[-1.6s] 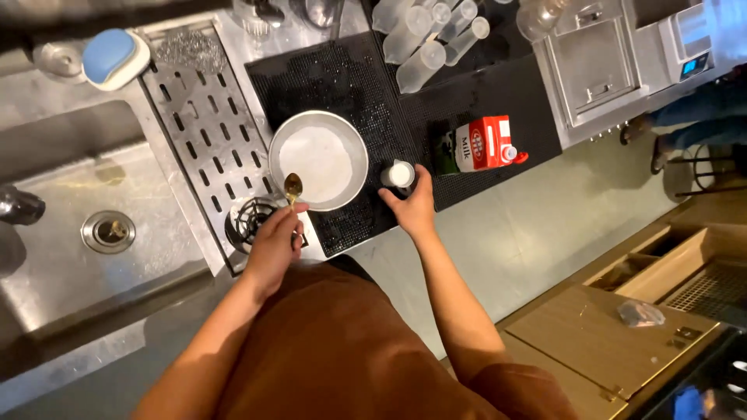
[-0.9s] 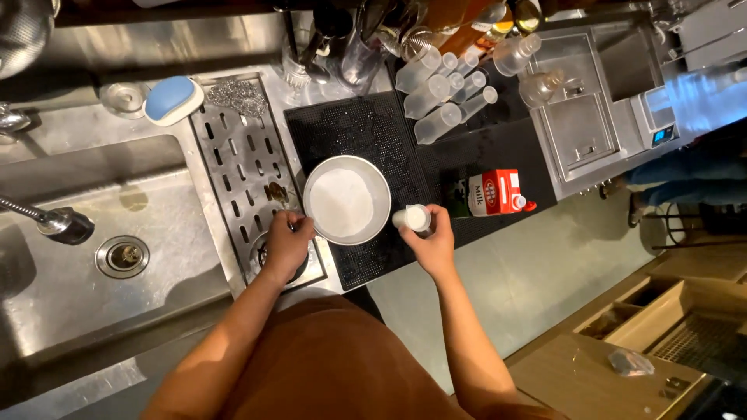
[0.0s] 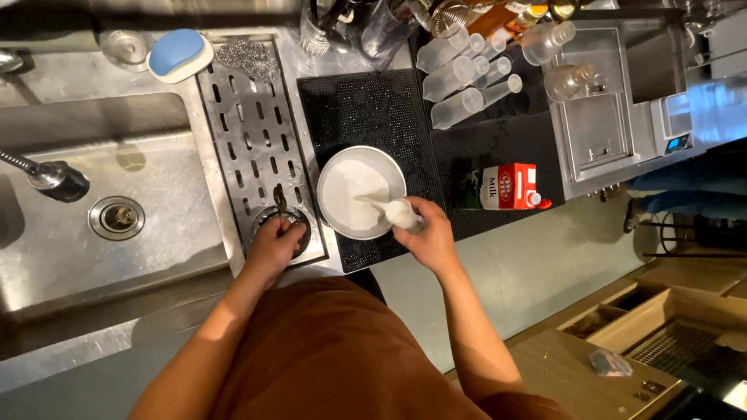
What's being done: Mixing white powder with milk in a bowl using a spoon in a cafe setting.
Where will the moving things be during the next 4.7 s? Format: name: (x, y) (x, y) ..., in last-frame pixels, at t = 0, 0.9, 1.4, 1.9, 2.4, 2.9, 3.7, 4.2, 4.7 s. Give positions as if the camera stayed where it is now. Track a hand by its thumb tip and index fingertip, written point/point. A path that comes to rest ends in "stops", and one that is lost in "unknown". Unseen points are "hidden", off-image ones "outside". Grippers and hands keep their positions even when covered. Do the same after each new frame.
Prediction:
gold spoon with dark handle: (280, 205) (284, 206) (294, 208) (336, 212) (362, 215) (398, 178) (376, 195) (376, 188) (385, 187)
small clear plastic measuring cup: (399, 213) (394, 202) (390, 203) (441, 211) (434, 194) stops
round metal bowl of white powder: (361, 192) (361, 192) (361, 192) (361, 192) (361, 192) (361, 192) (378, 179) (384, 178) (391, 179)
left hand: (302, 228)/(291, 238) (303, 229)/(293, 241) (297, 229)/(306, 228) (338, 228)/(346, 221) (368, 230)/(373, 228) (322, 204)/(311, 186) (328, 215)/(312, 180) (326, 218)/(310, 182) (332, 212)/(324, 175)
right hand: (396, 229)/(405, 202) (397, 218)/(399, 189) (391, 220)/(388, 189) (432, 215)/(451, 205) (376, 244)/(369, 247) (405, 191)/(409, 188) (387, 204)/(387, 202) (382, 194)/(380, 199) (386, 197)/(389, 202)

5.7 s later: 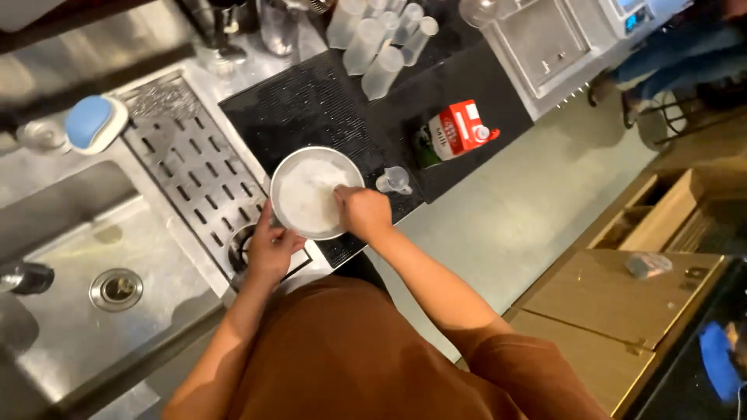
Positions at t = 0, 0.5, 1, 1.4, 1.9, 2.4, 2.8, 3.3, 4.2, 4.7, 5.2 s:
gold spoon with dark handle: (333, 190) (329, 186) (319, 180) (319, 184) (333, 171) (355, 215) (336, 208) (339, 206) (338, 195) (342, 186) (321, 195)
round metal bowl of white powder: (316, 192) (309, 205) stops
right hand: (337, 199)/(339, 198) (335, 194)/(334, 188) (327, 189)/(326, 183) (330, 189)/(328, 184) (344, 180)/(341, 172) (360, 214)/(367, 219) (343, 210)/(342, 213) (342, 207)/(345, 206) (342, 199)/(344, 197) (343, 197)/(343, 193) (329, 195)/(330, 190)

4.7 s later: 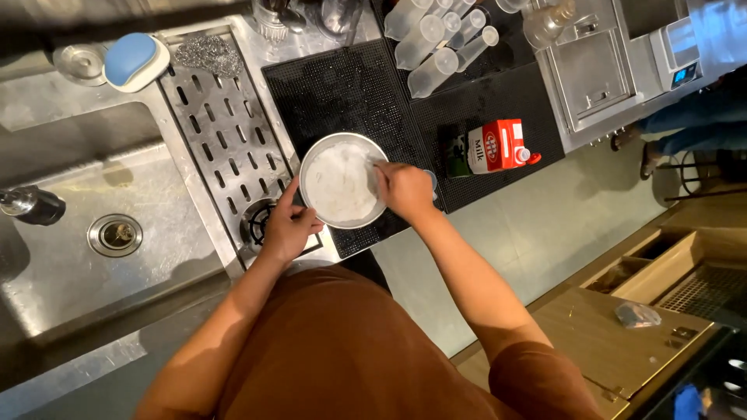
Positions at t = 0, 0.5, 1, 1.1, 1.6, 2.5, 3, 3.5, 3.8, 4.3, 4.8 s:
gold spoon with dark handle: (372, 166) (350, 171) (361, 180) (376, 161) (358, 192) (362, 187) (363, 193) (365, 172) (356, 193) (346, 214) (350, 189)
right hand: (373, 177)/(372, 173) (359, 173)/(360, 168) (374, 181)/(374, 177) (378, 170)/(375, 164) (364, 192)/(365, 199) (370, 191)/(372, 189) (371, 195)/(371, 193) (372, 181)/(373, 178) (357, 198)/(361, 198) (356, 208)/(358, 210) (355, 193)/(359, 192)

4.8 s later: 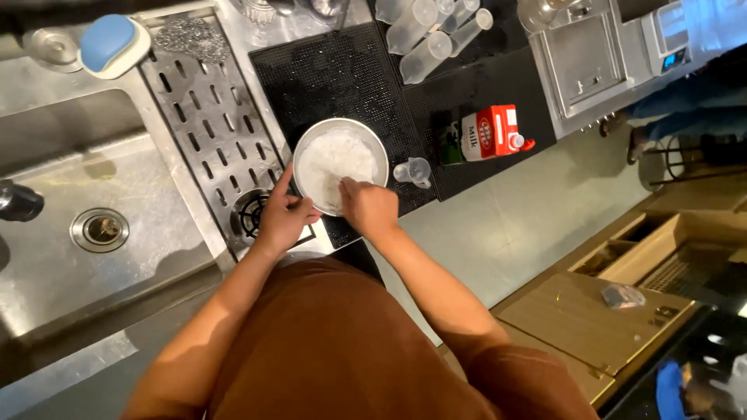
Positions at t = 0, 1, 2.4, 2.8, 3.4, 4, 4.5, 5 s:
gold spoon with dark handle: (338, 180) hidden (356, 201) stops
small clear plastic measuring cup: (413, 171) (413, 171) (407, 227) (411, 230) (411, 231) (413, 231) (411, 231) (336, 198)
red and white milk carton: (483, 134) (483, 134) (456, 298) (462, 301) (459, 304) (458, 305) (442, 299) (474, 192)
round metal bowl of white powder: (340, 166) (354, 173) stops
left hand: (310, 200)/(289, 165) (419, 198)/(419, 157) (401, 249)/(407, 216) (403, 250)/(407, 215) (403, 249)/(408, 216) (407, 250)/(410, 216) (406, 250)/(409, 216) (339, 223)/(329, 190)
right hand: (345, 183)/(349, 182) (487, 141)/(553, 129) (464, 291)/(460, 221) (460, 282)/(451, 221) (457, 285)/(448, 224) (458, 286)/(450, 224) (471, 301)/(458, 229) (489, 189)/(523, 151)

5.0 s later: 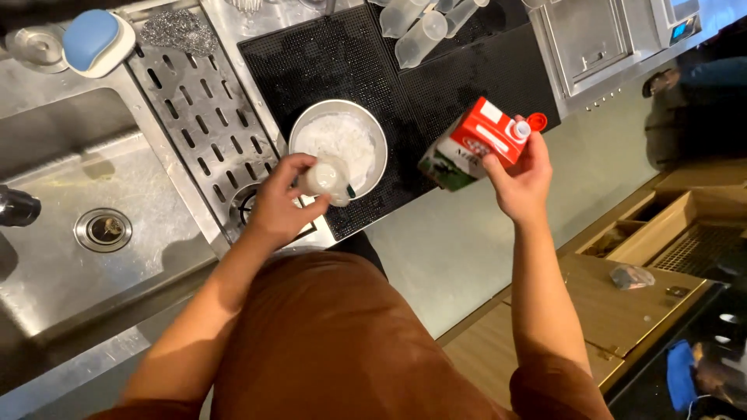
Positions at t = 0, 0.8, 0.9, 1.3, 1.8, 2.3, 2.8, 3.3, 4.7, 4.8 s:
gold spoon with dark handle: (349, 189) (349, 189) (349, 189) (349, 189) (349, 189) (329, 137) (331, 116) (329, 132) (330, 124) (330, 115)
small clear plastic measuring cup: (326, 177) (313, 121) (316, 120) (317, 120) (278, 116) (264, 109) (249, 102) (259, 74) (260, 62) (260, 62)
red and white milk carton: (476, 145) (483, 89) (456, 88) stops
round metal bowl of white powder: (337, 148) (337, 148) (337, 148) (337, 148) (337, 148) (337, 148) (337, 148) (337, 148) (318, 132) (318, 132)
left hand: (329, 199)/(317, 164) (302, 144)/(299, 109) (304, 144)/(303, 109) (306, 146)/(304, 112) (266, 144)/(263, 107) (269, 154)/(283, 134) (258, 134)/(238, 98) (267, 99)/(242, 71) (291, 171)/(267, 136) (292, 171)/(268, 137)
right hand: (487, 158)/(521, 117) (463, 122)/(509, 101) (452, 130)/(502, 109) (380, 186)/(383, 181) (344, 175)/(346, 174) (335, 156)/(342, 152) (352, 143)/(345, 128) (345, 160)/(345, 153) (349, 146)/(350, 143) (350, 142)/(352, 137)

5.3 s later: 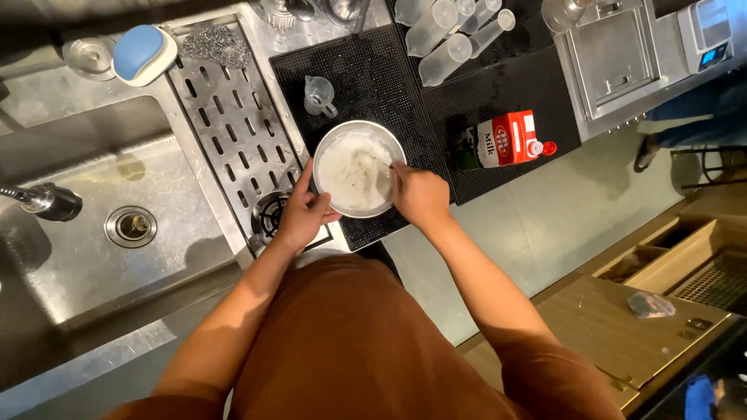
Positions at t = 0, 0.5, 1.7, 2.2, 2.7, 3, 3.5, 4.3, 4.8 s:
gold spoon with dark handle: (385, 166) (359, 179) (342, 179) (373, 148) (368, 135) (390, 149) (393, 156) (371, 194) (376, 176)
right hand: (390, 174)/(391, 169) (367, 185)/(365, 185) (351, 188)/(353, 186) (384, 160)/(385, 152) (380, 142)/(373, 133) (399, 158)/(403, 155) (405, 167)/(412, 170) (379, 189)/(378, 204) (385, 188)/(388, 178)

